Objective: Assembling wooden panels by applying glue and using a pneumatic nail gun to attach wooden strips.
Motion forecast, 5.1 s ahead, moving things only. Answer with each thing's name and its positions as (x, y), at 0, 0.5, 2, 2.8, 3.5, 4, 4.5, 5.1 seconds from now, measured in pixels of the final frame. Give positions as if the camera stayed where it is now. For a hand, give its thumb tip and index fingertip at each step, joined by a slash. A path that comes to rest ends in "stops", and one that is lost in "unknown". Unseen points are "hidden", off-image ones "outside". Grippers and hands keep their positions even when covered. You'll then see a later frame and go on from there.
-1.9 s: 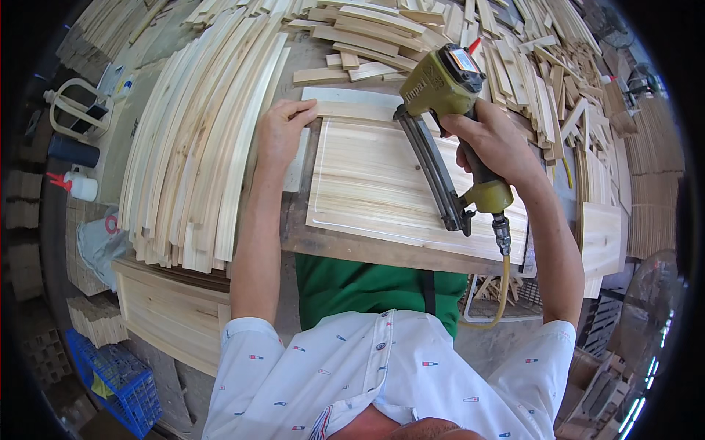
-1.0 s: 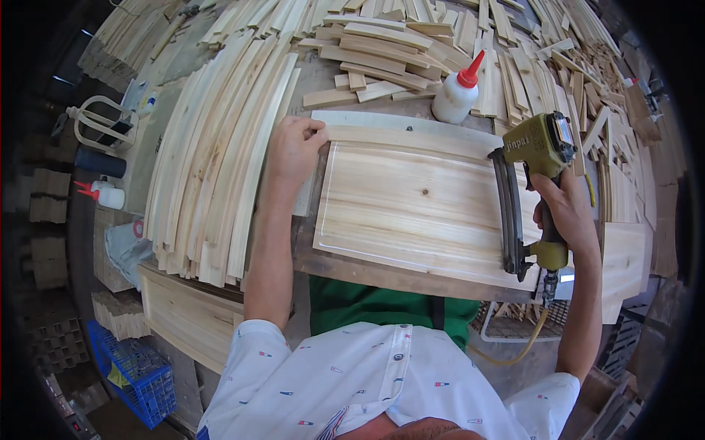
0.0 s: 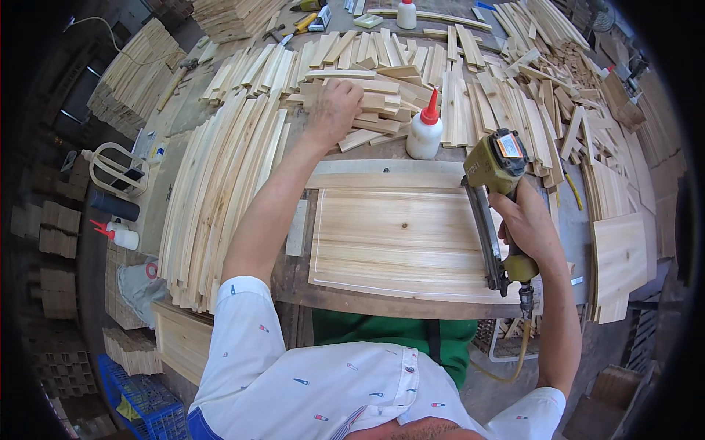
olive-green pneumatic nail gun: (499, 196) (504, 191) (576, 260) (574, 258) (574, 257) (573, 256) (576, 257) (564, 212)
short wooden strip: (344, 90) (310, 216) (319, 226) stops
short wooden strip: hidden hidden (483, 144) (470, 196) (451, 200) (516, 240) (526, 241) (528, 243)
left hand: (360, 110)/(360, 99) (330, 199)/(313, 178) (491, 156)/(485, 137) (462, 241)/(449, 220) (449, 209)/(443, 189) (519, 256)/(513, 227) (515, 295)/(522, 250) (518, 293)/(525, 240)
right hand: (494, 194)/(501, 198) (502, 190)/(505, 194) (575, 256)/(572, 257) (573, 256)/(571, 255) (572, 255)/(571, 258) (570, 253)/(568, 257) (574, 253)/(571, 257) (560, 206)/(559, 213)

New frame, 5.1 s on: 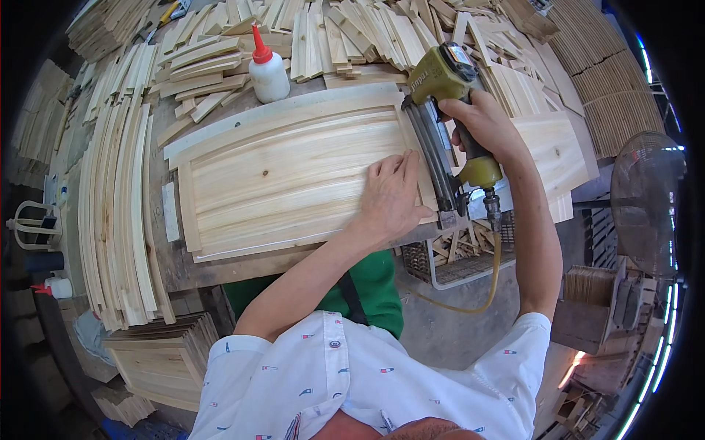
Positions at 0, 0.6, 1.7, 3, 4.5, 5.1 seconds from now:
olive-green pneumatic nail gun: (452, 110) (486, 208) (497, 221) (486, 223) (490, 221) (491, 239)
long wooden strip: hidden hidden hidden (115, 183) (316, 238) (315, 243)
left hand: (427, 212)/(415, 152) (428, 212)/(414, 152) (150, 162)/(142, 148) (122, 148)/(116, 147) (321, 247)/(333, 229) (364, 242)/(370, 208)
right hand: (443, 103)/(447, 113) (484, 209)/(484, 206) (505, 214)/(502, 210) (494, 222)/(493, 219) (488, 221)/(490, 220) (490, 247)/(492, 245)

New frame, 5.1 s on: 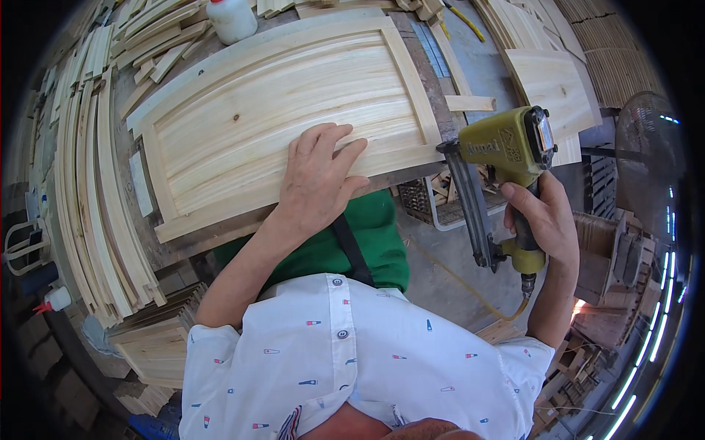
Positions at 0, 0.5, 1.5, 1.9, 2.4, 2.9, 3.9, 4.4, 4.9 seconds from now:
olive-green pneumatic nail gun: (507, 176) (516, 170) (506, 129) (493, 124) (494, 127) (501, 124) (501, 98) (211, 80) (137, 110)
long wooden strip: (303, 189) (300, 188) (297, 188) (283, 199) (283, 197) (282, 198) (258, 202) (260, 186) (256, 194)
left hand: (360, 183)/(364, 142) (358, 184)/(355, 146) (304, 201)/(289, 161) (304, 204)/(287, 164) (290, 208)/(276, 169) (300, 207)/(283, 168) (196, 234)/(185, 221) (200, 236)/(182, 209) (201, 237)/(176, 199)
right hand: (506, 186)/(508, 183) (515, 171)/(514, 173) (514, 116)/(507, 124) (512, 112)/(506, 128) (506, 113)/(500, 130) (512, 110)/(507, 125) (509, 90)/(511, 110) (202, 82)/(227, 76) (129, 120)/(152, 106)

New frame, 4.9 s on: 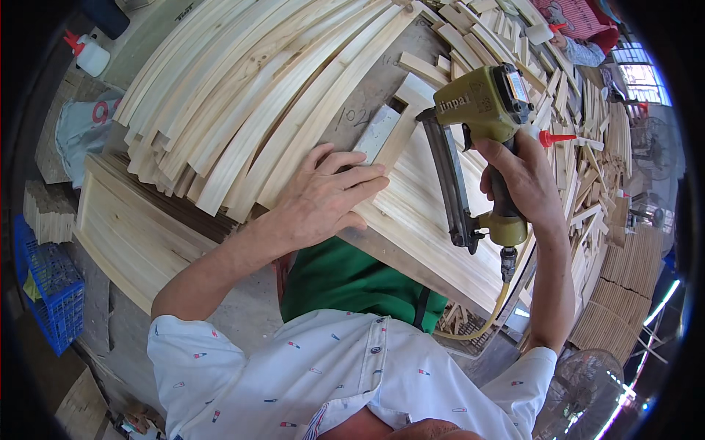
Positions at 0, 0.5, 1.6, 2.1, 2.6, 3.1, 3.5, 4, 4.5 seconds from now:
olive-green pneumatic nail gun: (485, 137) (479, 142) (441, 231) (474, 284) (478, 289) (494, 314) (540, 321) (539, 267) (538, 285)
wooden panel with small knot: (435, 198) (435, 198) (435, 198) (435, 198) (435, 198) (435, 198) (435, 198) (435, 198) (448, 205)
short wooden strip: (397, 137) (397, 137) (397, 137) (397, 137) (397, 137) (397, 137) (397, 137) (397, 137) (386, 151)
long wooden strip: (413, 242) (410, 243) (404, 228) (403, 234) (410, 239) (426, 258) stops
left hand: (358, 229)/(383, 186) (357, 223)/(378, 174) (359, 214)/(375, 162) (351, 212)/(363, 165) (351, 213)/(361, 168) (343, 208)/(357, 165) (332, 205)/(351, 167) (327, 208)/(344, 172) (350, 222)/(359, 209)
right hand: (483, 139)/(483, 147) (479, 144)/(481, 149) (437, 255)/(442, 247) (468, 300)/(470, 289) (473, 312)/(478, 297) (490, 328)/(491, 326) (539, 325)/(537, 325) (528, 279)/(545, 277) (505, 275)/(519, 266)

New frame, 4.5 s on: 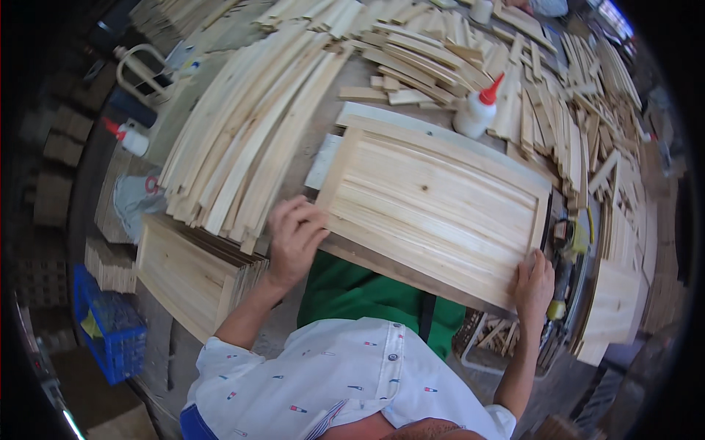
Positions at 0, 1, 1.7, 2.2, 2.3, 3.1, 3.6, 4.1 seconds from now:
wooden panel with small knot: (432, 207) (201, 214) (182, 283) stops
wooden panel with large dark knot: (615, 302) (615, 302) (615, 302) (615, 302) (615, 302) (608, 302) (547, 297) (423, 220)
left hand: (327, 236)/(326, 222) (158, 279)/(150, 258) (171, 309)/(170, 306) (179, 282)/(175, 271) (262, 269)/(264, 252) (497, 339)/(510, 328) (495, 275)/(502, 230) (281, 180)/(286, 154)
right hand: (525, 266)/(538, 251) (377, 222)/(378, 184) (237, 274)/(229, 259) (270, 294)/(272, 285) (333, 292)/(333, 278) (582, 338)/(579, 332) (522, 340)/(513, 329) (483, 306)/(476, 294)

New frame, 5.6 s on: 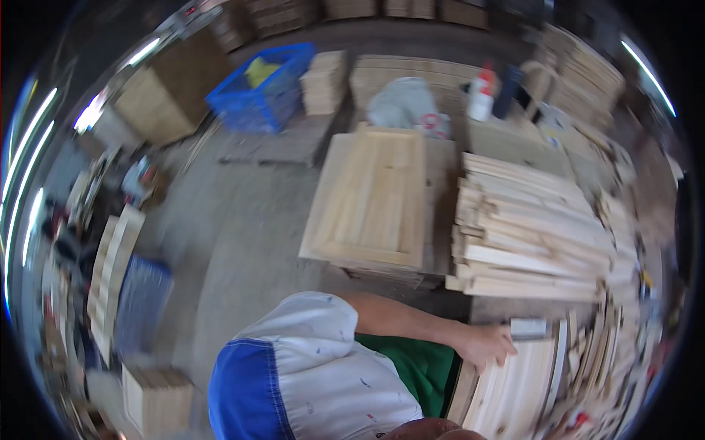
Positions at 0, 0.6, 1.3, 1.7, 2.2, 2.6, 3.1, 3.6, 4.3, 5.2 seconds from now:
wooden panel with large dark knot: (509, 390) (517, 384) (481, 395) (481, 395) (481, 395) (481, 395) (483, 403) (491, 405) (505, 400) (505, 400)
white glue bottle with red nozzle: (575, 426) (541, 439) outside outside (512, 426) (529, 426) (565, 403) (572, 378) (572, 369) outside
left hand: (475, 374)/(498, 365) (495, 394)/(529, 373) outside outside/(515, 430) (505, 426)/(528, 409) (477, 410)/(500, 403) (471, 338)/(490, 336) (473, 343)/(489, 339) (473, 343)/(490, 339) (472, 334)/(489, 333)
right hand: (575, 405)/(588, 408) (562, 401)/(595, 397) outside outside outside (529, 435)/(539, 432) (570, 401)/(581, 401) (579, 373)/(589, 375) (578, 362)/(588, 368) outside

